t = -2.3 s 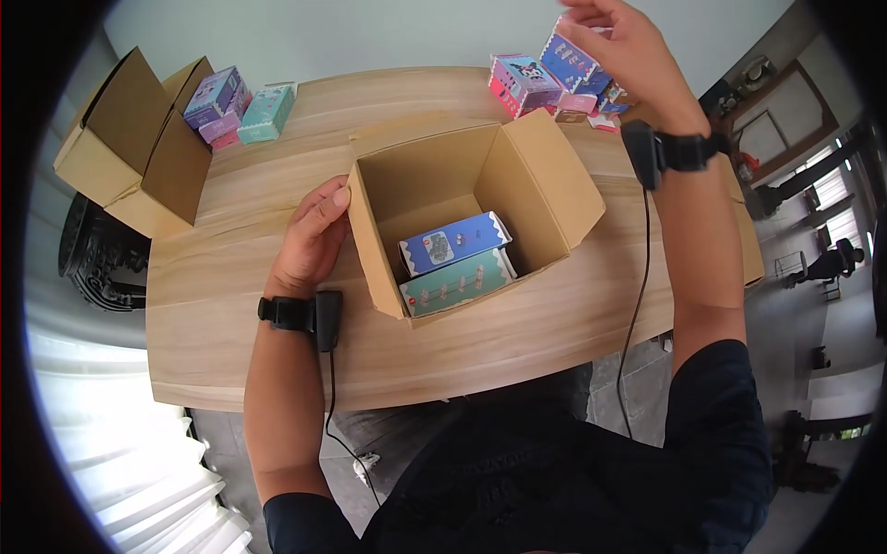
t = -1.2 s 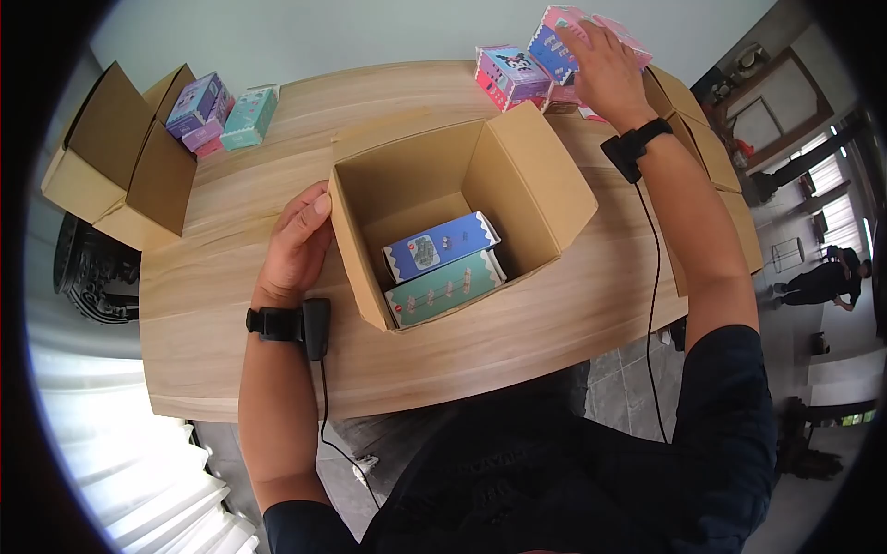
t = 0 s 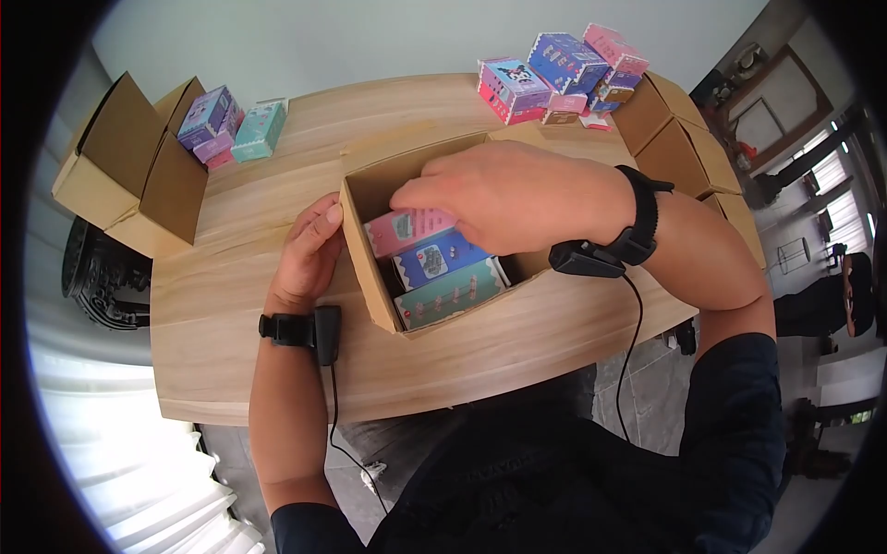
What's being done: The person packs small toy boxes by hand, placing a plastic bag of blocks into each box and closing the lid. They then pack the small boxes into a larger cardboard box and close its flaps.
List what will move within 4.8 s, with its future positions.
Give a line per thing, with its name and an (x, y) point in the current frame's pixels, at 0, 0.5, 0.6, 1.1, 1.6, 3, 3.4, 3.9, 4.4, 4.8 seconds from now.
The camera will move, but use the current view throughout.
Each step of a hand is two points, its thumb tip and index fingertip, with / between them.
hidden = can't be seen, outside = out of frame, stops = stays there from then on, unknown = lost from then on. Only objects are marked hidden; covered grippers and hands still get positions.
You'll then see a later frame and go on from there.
pink toy box: (413, 227) (428, 217) (428, 217) (428, 217) hidden hidden hidden hidden hidden hidden
blue toy box with purple character: (567, 61) (550, 59) (555, 59) (538, 52) (433, 231) hidden hidden hidden hidden hidden
right hand: (468, 214)/(424, 210) (568, 67)/(560, 35) (576, 75)/(564, 47) (611, 50)/(583, 14) (480, 249)/(486, 216) (492, 162)/(465, 124) (544, 149)/(496, 127) (536, 268)/(520, 232) (602, 305)/(612, 288) (709, 320)/(727, 320)

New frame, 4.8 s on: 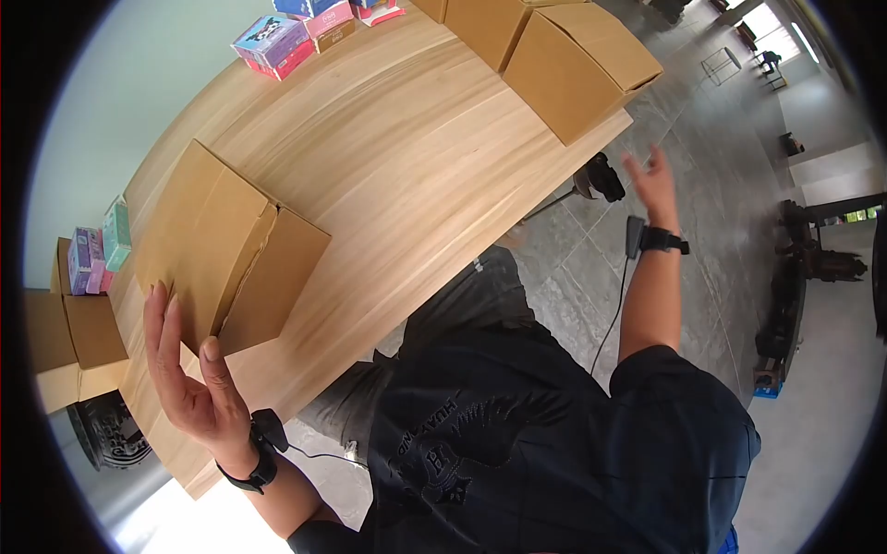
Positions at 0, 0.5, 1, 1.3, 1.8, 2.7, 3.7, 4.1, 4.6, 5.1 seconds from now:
brown cardboard box: (229, 249) (229, 249) (229, 249) (229, 249) (229, 249) (229, 249) (229, 249) (229, 249) (218, 246) (214, 238)
black plastic cover: (600, 177) (661, 161) (133, 436) (162, 487) (142, 452) (720, 144) (599, 177) stops
left hand: (201, 333)/(171, 296) (185, 365)/(146, 327) unknown
right hand: (625, 155)/(650, 147) (654, 173)/(673, 172) (489, 318)/(294, 98) (408, 406)/(211, 331) (364, 387)/(198, 321) (712, 144)/(729, 149) (614, 173)/(633, 174) (650, 94)/(655, 75) (245, 165)/(225, 147) (213, 145)/(188, 127)

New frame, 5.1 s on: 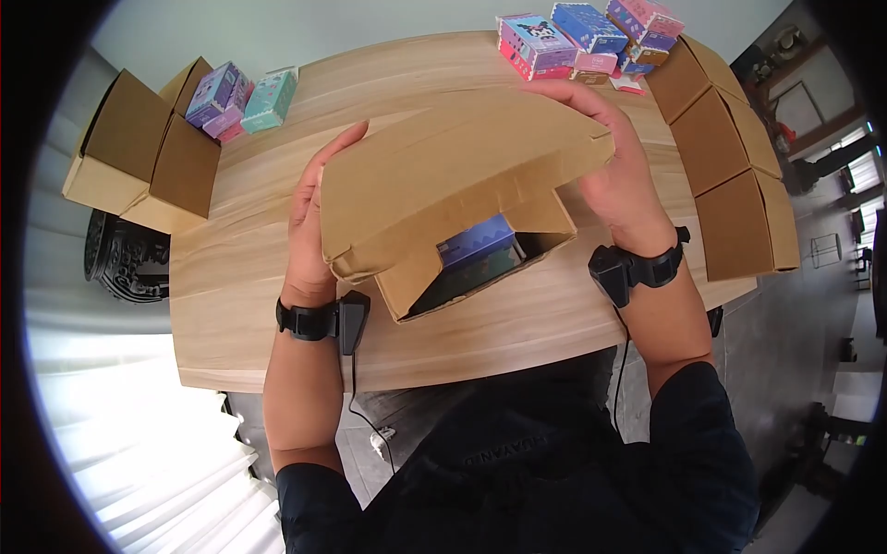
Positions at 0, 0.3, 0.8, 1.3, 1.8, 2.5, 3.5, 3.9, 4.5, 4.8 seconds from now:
brown cardboard box: (457, 201) (460, 209) (455, 212) (440, 209) (437, 204) (463, 206) (540, 198) (576, 197) (621, 190) (807, 212)
left hand: (326, 170)/(356, 126) (333, 181)/(355, 129) (335, 251)/(343, 127) (349, 228)/(360, 143) (317, 177)/(376, 159) (368, 205)/(399, 166) (466, 244)/(472, 202) (457, 249)/(464, 201) (542, 249)/(542, 206) (769, 226)/(754, 167)
right hand: (540, 131)/(519, 90) (550, 138)/(530, 98) (551, 266)/(519, 191) (520, 297)/(500, 262) (520, 276)/(503, 215) (523, 315)/(520, 230) (534, 326)/(560, 243) (595, 298)/(674, 195) (721, 287)/(698, 202) (839, 389)/(847, 283)

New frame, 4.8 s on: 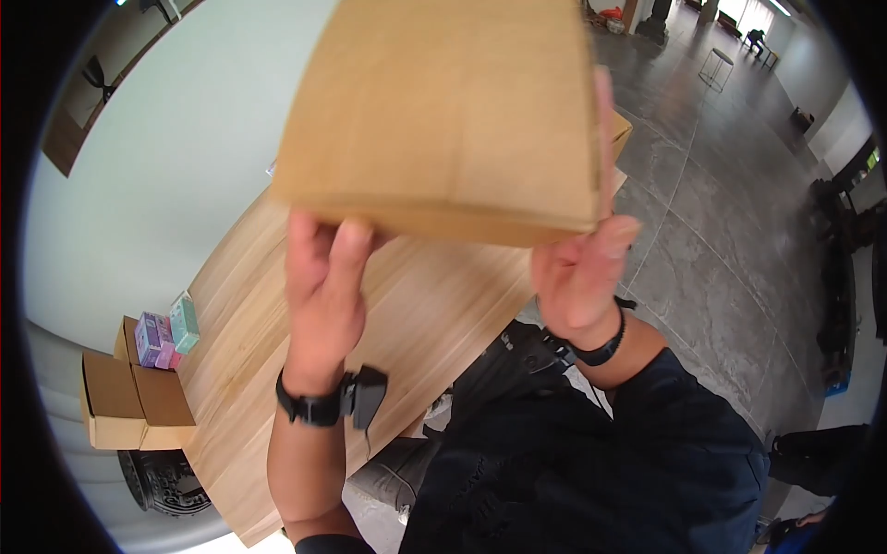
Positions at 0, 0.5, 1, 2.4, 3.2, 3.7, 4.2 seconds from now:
brown cardboard box: (443, 122) (585, 78) (541, 75) (518, 86) stops
brown cardboard box: (112, 400) (112, 400) (112, 400) (112, 400) (108, 402) (116, 424) (250, 410)
left hand: (350, 216)/(350, 169) (530, 92)/(513, 75) (481, 118)/(451, 85) (90, 408)/(77, 418) (78, 420)/(74, 418) unknown
right hand: (641, 226)/(587, 97) (636, 117)/(670, 83) (546, 131)/(612, 80) (315, 286)/(318, 289) (315, 287)/(324, 292) (319, 285)/(323, 291) (315, 274)/(318, 284)

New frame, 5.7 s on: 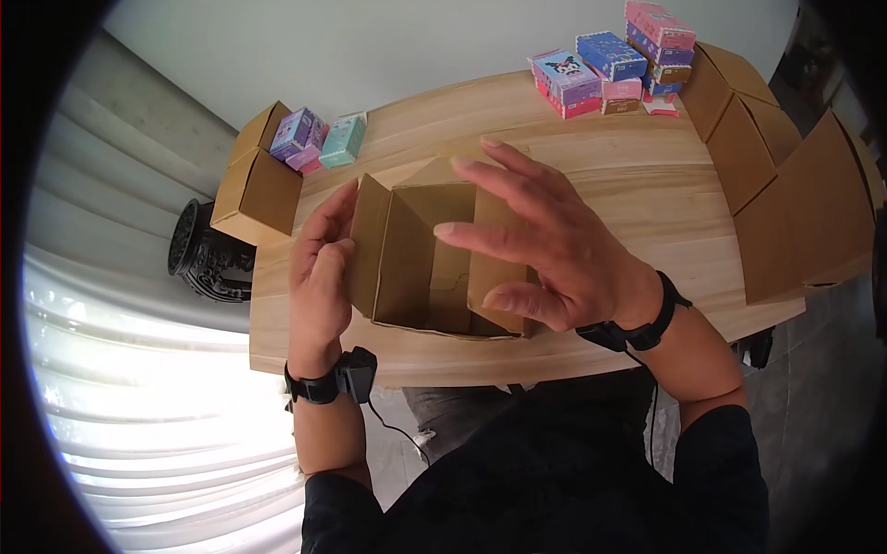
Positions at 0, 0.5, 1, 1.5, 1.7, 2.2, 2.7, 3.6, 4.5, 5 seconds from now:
brown cardboard box: (443, 252) (481, 244) (481, 253) (484, 238) stops
pair of pink and purple toy boxes: (658, 33) (658, 33) (658, 33) (658, 33) (658, 33) (651, 28) (653, 101) (635, 180) (505, 203) (479, 256)
left hand: (346, 244)/(350, 181) (392, 226)/(392, 183) (392, 233)/(408, 190) (400, 203)/(421, 166) (392, 203)/(419, 165) (386, 208)/(422, 170) (389, 207)/(422, 171) (391, 205)/(426, 174) (400, 205)/(428, 175) (408, 208)/(433, 175)
right hand: (487, 302)/(465, 229) (524, 283)/(552, 241) (562, 241)/(549, 220) (567, 230)/(549, 170) (582, 185)/(555, 126) (644, 40)/(677, 11) (673, 102)/(671, 90) (628, 208)/(613, 130) (514, 226)/(419, 159) (487, 278)/(433, 224)

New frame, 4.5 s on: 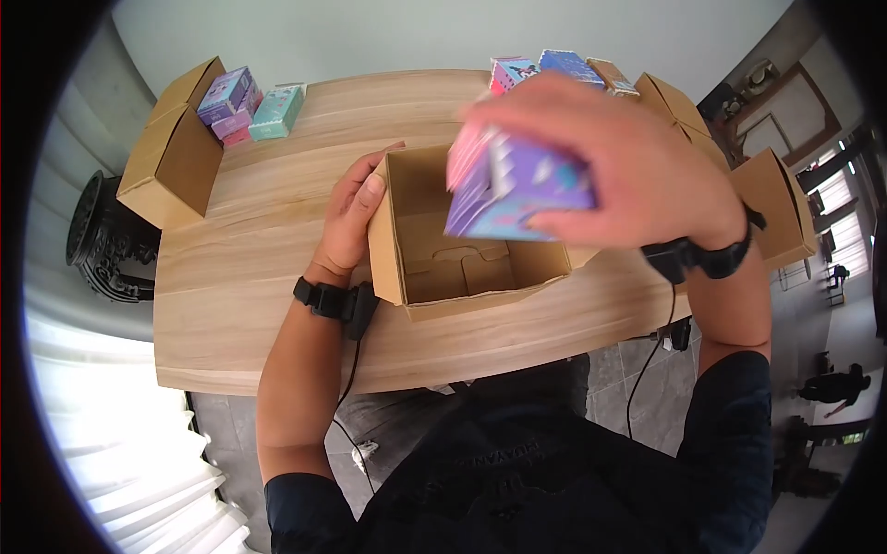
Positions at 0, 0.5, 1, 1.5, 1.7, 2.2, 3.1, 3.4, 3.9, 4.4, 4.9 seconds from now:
pair of pink and purple toy boxes: (516, 184) (456, 241) (475, 270) stops
blue toy box: (570, 66) (570, 66) (570, 66) (561, 66) (561, 66) (569, 60) (461, 204) (453, 219) stops
right hand: (555, 203)/(483, 116) (493, 259)/(438, 197) (481, 281)/(455, 239) (560, 82)/(574, 61) (567, 86)/(573, 68) (583, 81)/(592, 59) (531, 207)/(511, 183) (517, 222)/(511, 205) (505, 223)/(486, 204) (517, 105)/(515, 72) (529, 109)/(518, 91)

